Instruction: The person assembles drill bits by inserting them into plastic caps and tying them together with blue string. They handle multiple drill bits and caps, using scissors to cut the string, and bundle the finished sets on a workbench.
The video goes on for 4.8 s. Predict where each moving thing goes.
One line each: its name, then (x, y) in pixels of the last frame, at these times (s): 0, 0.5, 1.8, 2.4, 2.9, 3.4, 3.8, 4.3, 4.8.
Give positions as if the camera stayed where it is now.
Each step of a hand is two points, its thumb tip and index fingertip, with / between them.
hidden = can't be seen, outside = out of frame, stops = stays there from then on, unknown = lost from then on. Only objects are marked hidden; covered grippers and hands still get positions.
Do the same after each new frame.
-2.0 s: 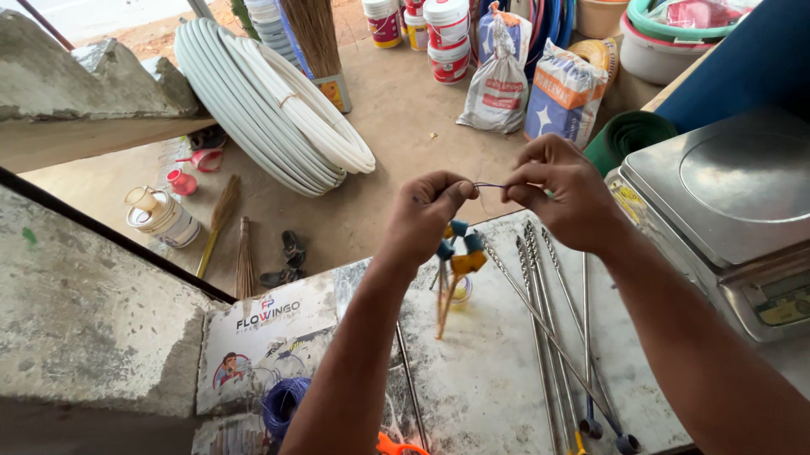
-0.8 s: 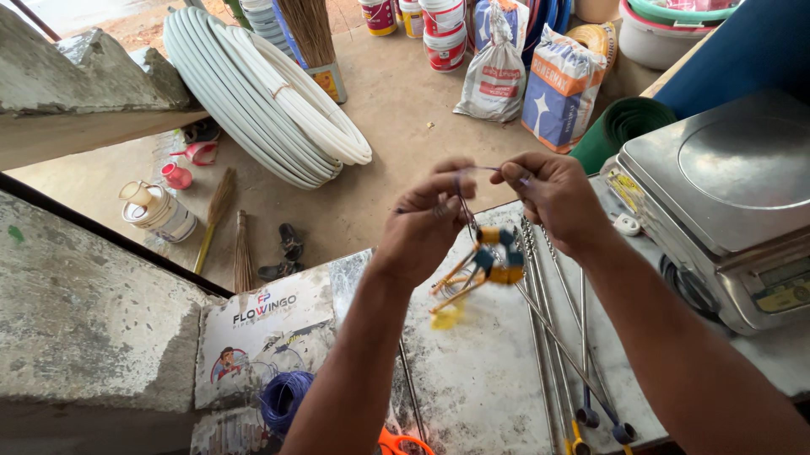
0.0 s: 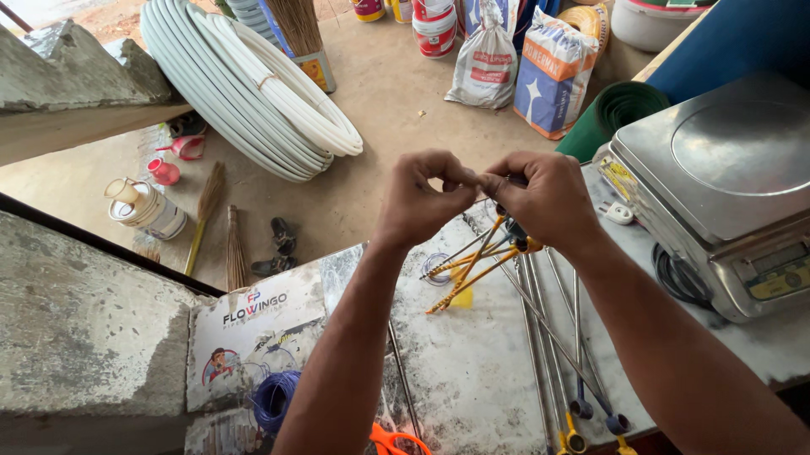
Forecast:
bundle of yellow and teal drill bits: (486, 258) (476, 250) (473, 275) (484, 264) (482, 251) (461, 290) (442, 268) (340, 228) (312, 275)
short piece of blue string: (437, 267) (437, 267) (437, 267) (437, 267) (437, 267) (437, 267) (437, 267) (394, 321) (374, 348)
left hand: (479, 186)/(474, 185) (447, 181)/(411, 96) (440, 154)/(445, 97) (405, 134)/(389, 89) (379, 113)/(365, 74) (389, 85)/(377, 40) (421, 167)/(432, 173) (308, 123)/(324, 133) (195, 139)/(219, 151)
right hand: (480, 180)/(487, 181) (492, 184)/(501, 183) (487, 237)/(481, 244) (496, 207)/(491, 221) (491, 191)/(489, 198) (458, 176)/(457, 188) (410, 115)/(406, 130) (389, 92)/(380, 69) (343, 312)/(324, 341)

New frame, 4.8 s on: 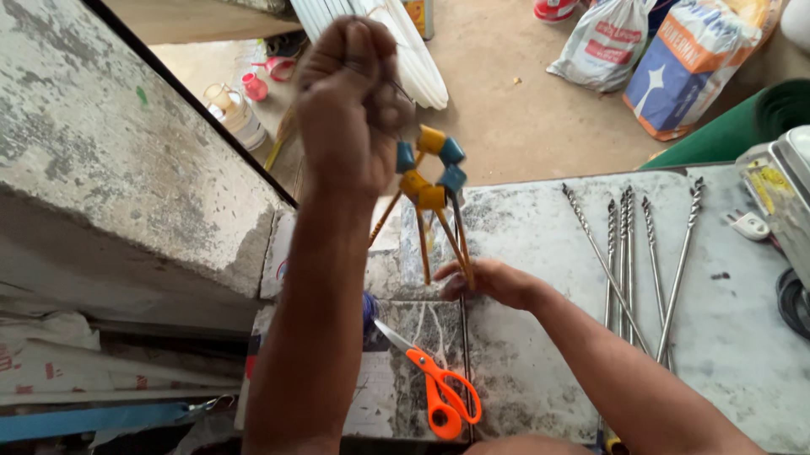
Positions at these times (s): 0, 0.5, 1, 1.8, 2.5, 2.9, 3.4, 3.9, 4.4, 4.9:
bundle of yellow and teal drill bits: (428, 196) (360, 162) (406, 206) (460, 274) stops
short piece of blue string: (453, 288) (492, 284) (521, 273) (525, 280) (549, 250) (583, 266) (630, 287) (682, 311) (681, 325) (656, 365)
long drill bit with dark blue cap: (616, 291) (616, 291) (616, 291) (616, 291) (616, 291) (616, 291) (616, 291) (649, 288) (630, 228) (620, 242)
left hand: (358, 27)/(378, 44) outside/(283, 16) (404, 175)/(409, 168) (479, 291)/(469, 296) (495, 242)/(507, 238) (391, 194)/(406, 196) (578, 340)/(599, 319) (676, 367)/(682, 362) (640, 249)/(677, 227) (636, 263)/(660, 250)
right hand: (430, 246)/(402, 270) (475, 255)/(461, 263) (507, 240)/(498, 245) (539, 249)/(516, 253) (634, 225)/(612, 242) outside outside/(807, 286) (759, 324)/(736, 300) (728, 251)/(715, 238) (679, 280)/(688, 282)

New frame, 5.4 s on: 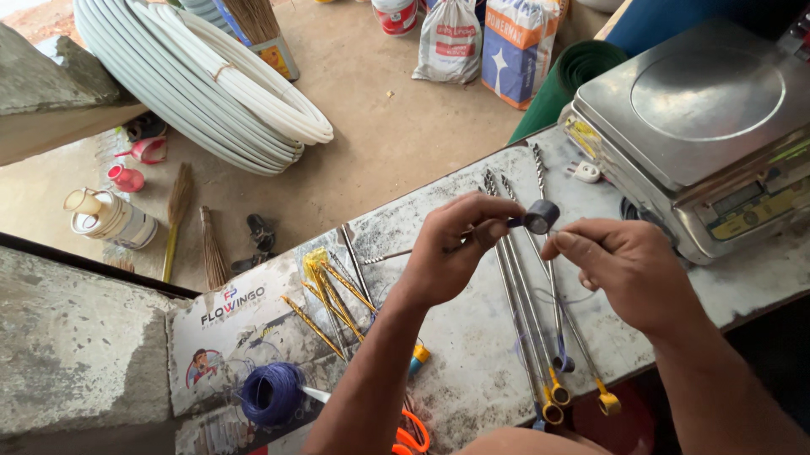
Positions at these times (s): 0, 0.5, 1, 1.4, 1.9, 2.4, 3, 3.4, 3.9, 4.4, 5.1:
short piece of blue string: (551, 310) (555, 303) (567, 307) (568, 279) (579, 265) (589, 285) (602, 255) (601, 274) (642, 277) (614, 326) hidden
long drill bit with dark blue cap: (453, 239) (460, 247) (469, 252) (486, 254) (499, 241) (502, 240) (495, 252) (497, 243) (519, 283) (508, 311) (432, 138)
long drill bit with dark blue cap: (551, 259) (551, 259) (551, 259) (551, 259) (551, 259) (551, 259) (548, 250) (514, 254) (381, 325) (475, 312) (417, 110)
left hand: (505, 227)/(517, 211) (517, 233)/(530, 220) (558, 231)/(560, 223) (520, 163)/(520, 185) (573, 176)/(560, 189) (600, 229)/(589, 227) (572, 373)/(570, 359) (487, 291)/(491, 280) (318, 272)/(338, 255) (522, 216)/(529, 194) outside
right hand: (560, 239)/(547, 253) (562, 245)/(547, 254) (558, 250)/(545, 251) (574, 236)/(558, 235) (576, 224)/(596, 197) (581, 225)/(600, 196) (597, 202)/(587, 203) (609, 195)/(598, 200) (664, 174)/(663, 226) (527, 240)/(553, 249) (430, 8)/outside

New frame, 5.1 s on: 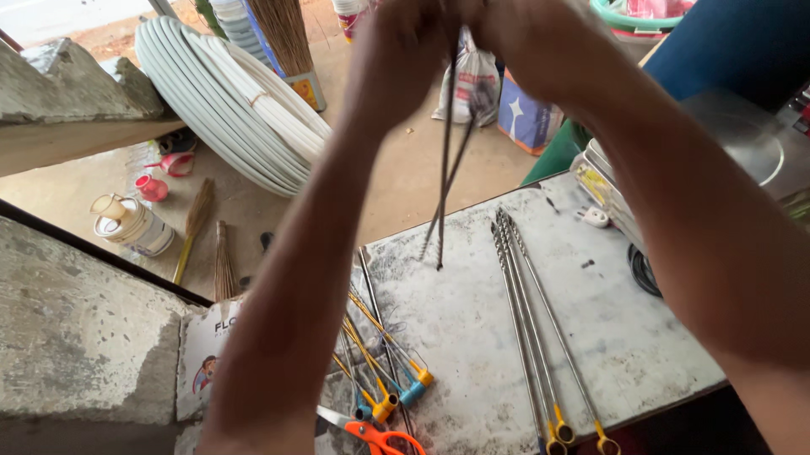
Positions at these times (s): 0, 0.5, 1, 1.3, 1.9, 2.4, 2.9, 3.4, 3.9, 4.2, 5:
short piece of blue string: hidden hidden (511, 348) (502, 356) (492, 350) (491, 352) (491, 363) (481, 353) stops
long drill bit with dark blue cap: (456, 171) (453, 144) (488, 259) (478, 245) (467, 242) stops
long drill bit with dark blue cap: (447, 145) (447, 208) (448, 261) (428, 249) (419, 238) (424, 243) stops
right hand: (463, 61)/(488, 49) (414, 6)/(418, 38) (506, 304)/(499, 319) (471, 304)/(477, 314) (438, 294)/(445, 303) (459, 316)/(457, 320) (459, 327)/(450, 329) (453, 321)/(443, 315) (443, 324)/(435, 318) (445, 322)/(434, 314) (454, 321)/(441, 310)

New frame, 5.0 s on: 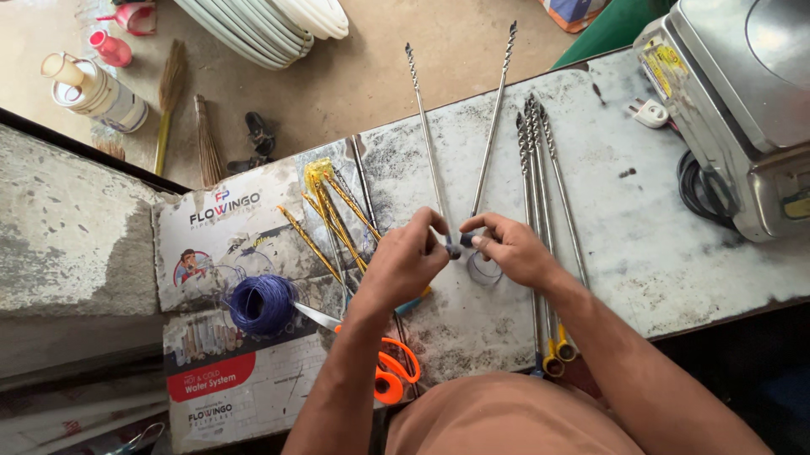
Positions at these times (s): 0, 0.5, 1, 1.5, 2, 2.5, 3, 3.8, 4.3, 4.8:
short piece of blue string: (482, 269) (481, 275) (474, 271) (499, 250) (508, 250) (512, 222) (573, 198) (467, 216) (494, 246) (475, 249)
left hand: (441, 250)/(439, 233) (476, 264)/(481, 244) (462, 234)/(451, 204) (425, 234)/(427, 201) (452, 232)/(457, 200) (473, 206)/(484, 216) (380, 199)/(411, 211) (452, 192)/(474, 209) (450, 185)/(460, 197) (474, 197)/(486, 207)
right hand: (459, 234)/(445, 221) (449, 236)/(443, 229) (446, 237)/(440, 229) (545, 241)/(526, 232) (553, 224)/(523, 208) (505, 168)/(497, 188) (730, 135)/(720, 167) (467, 199)/(466, 198) (493, 221)/(483, 224) (475, 243)/(473, 239)

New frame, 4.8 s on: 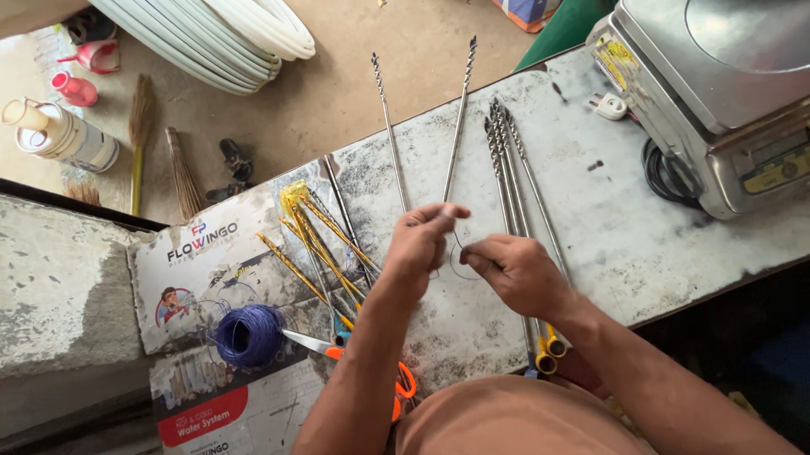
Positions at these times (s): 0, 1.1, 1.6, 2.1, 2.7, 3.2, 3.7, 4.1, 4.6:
short piece of blue string: (458, 255) (435, 308) (441, 314) (435, 307) (429, 299) (433, 273) (431, 271) (435, 254) (424, 284)
long drill bit with yellow cap: (518, 225) (518, 225) (519, 200) (627, 132) (540, 251) (539, 252) (526, 265) (548, 289) (569, 306)
left hand: (452, 203)/(466, 212) (482, 238)/(488, 237) (488, 257)/(494, 251) (471, 230)/(476, 223) (462, 213)/(466, 207) (454, 222)/(448, 195) (453, 223)/(455, 203) (451, 223)/(455, 216) (412, 212)/(420, 219)
right hand: (457, 250)/(455, 246) (525, 291)/(508, 298) (529, 267)/(523, 262) (621, 137)/(634, 132) (486, 231)/(485, 214) (478, 233)/(468, 226) (455, 221)/(450, 210) (451, 146)/(447, 147) (468, 298)/(471, 274)

